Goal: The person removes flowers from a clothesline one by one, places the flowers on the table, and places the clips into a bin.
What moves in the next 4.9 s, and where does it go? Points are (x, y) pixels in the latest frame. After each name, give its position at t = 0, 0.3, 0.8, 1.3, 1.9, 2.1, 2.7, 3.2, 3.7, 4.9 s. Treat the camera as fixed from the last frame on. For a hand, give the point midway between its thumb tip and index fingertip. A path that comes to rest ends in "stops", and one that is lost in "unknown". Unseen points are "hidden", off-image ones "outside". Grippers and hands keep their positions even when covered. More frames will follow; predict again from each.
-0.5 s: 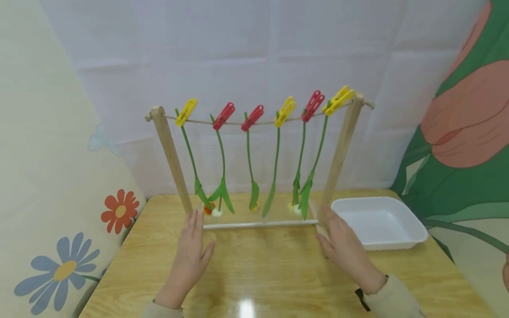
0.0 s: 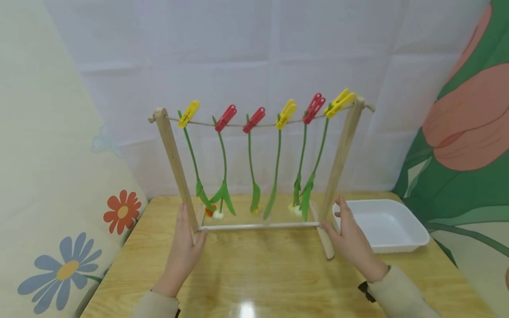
left hand: (195, 218) (191, 214) (187, 207) (183, 199) (183, 192) (190, 190) (188, 191) (187, 189) stops
right hand: (336, 210) (339, 205) (340, 198) (343, 188) (333, 188) (333, 188) (333, 190) (331, 188) stops

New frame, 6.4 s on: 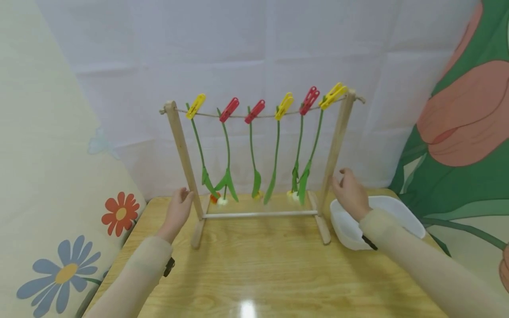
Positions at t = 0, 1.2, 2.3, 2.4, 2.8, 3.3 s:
left hand: (187, 191) (195, 171) (201, 154) (201, 153) (203, 149) (205, 147)
right hand: (341, 173) (319, 149) (262, 126) (258, 124) (241, 116) (224, 102)

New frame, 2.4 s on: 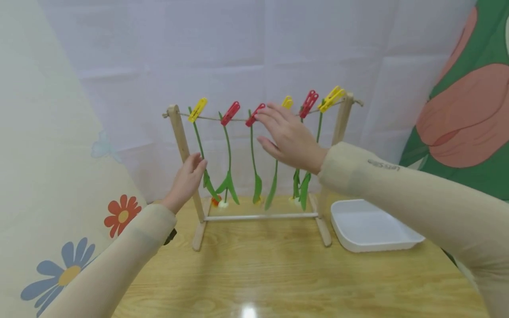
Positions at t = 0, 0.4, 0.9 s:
right hand: (258, 126) (242, 119) (225, 105)

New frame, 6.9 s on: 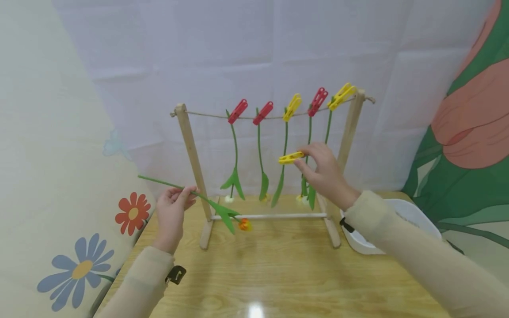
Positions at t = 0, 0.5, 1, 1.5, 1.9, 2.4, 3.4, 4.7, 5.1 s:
orange tulip with green stem: (200, 196) (205, 202) (209, 208) (217, 213) (221, 216) (225, 219) (235, 226) (246, 226) (249, 225)
yellow clothespin: (291, 158) (300, 164) (308, 171) (313, 176) (316, 180) (319, 184) (329, 192) (353, 201) (359, 205)
left hand: (188, 189) (191, 195) (195, 203) (200, 208) (204, 211) (208, 216) (216, 224) (227, 225) (228, 225)
right hand: (298, 158) (308, 165) (317, 173) (322, 178) (325, 182) (329, 186) (340, 196) (364, 204) (371, 207)

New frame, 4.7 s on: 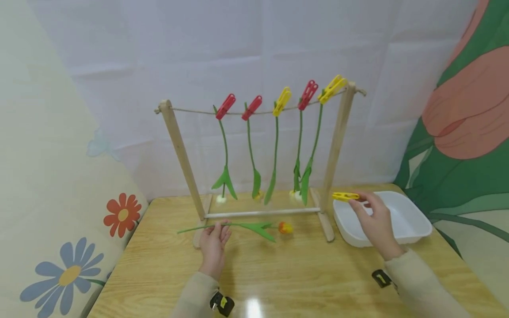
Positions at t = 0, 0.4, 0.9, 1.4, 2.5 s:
orange tulip with green stem: (239, 224) (242, 224) (245, 225) (248, 226) (260, 230)
yellow clothespin: (346, 196) (352, 200) (359, 203) (365, 206) (364, 212)
left hand: (220, 224) (221, 224) (225, 224) (228, 226) (240, 230)
right hand: (357, 199) (364, 202) (370, 206) (375, 209) (371, 214)

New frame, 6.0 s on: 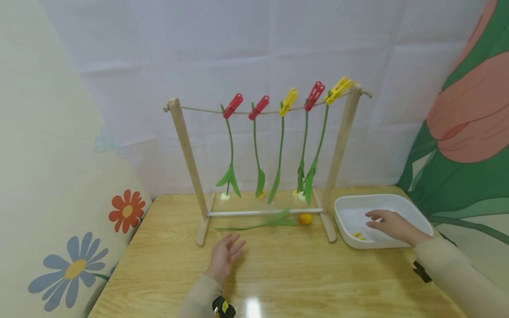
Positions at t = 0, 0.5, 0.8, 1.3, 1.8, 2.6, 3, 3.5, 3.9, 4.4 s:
left hand: (231, 238) (225, 234) (223, 229) (220, 217) (216, 206) (212, 189) (211, 183) (212, 175) (214, 169) (218, 161)
right hand: (372, 222) (366, 222) (361, 220) (356, 212) (351, 204) (334, 201) (329, 198) (319, 192) (311, 188) (303, 179)

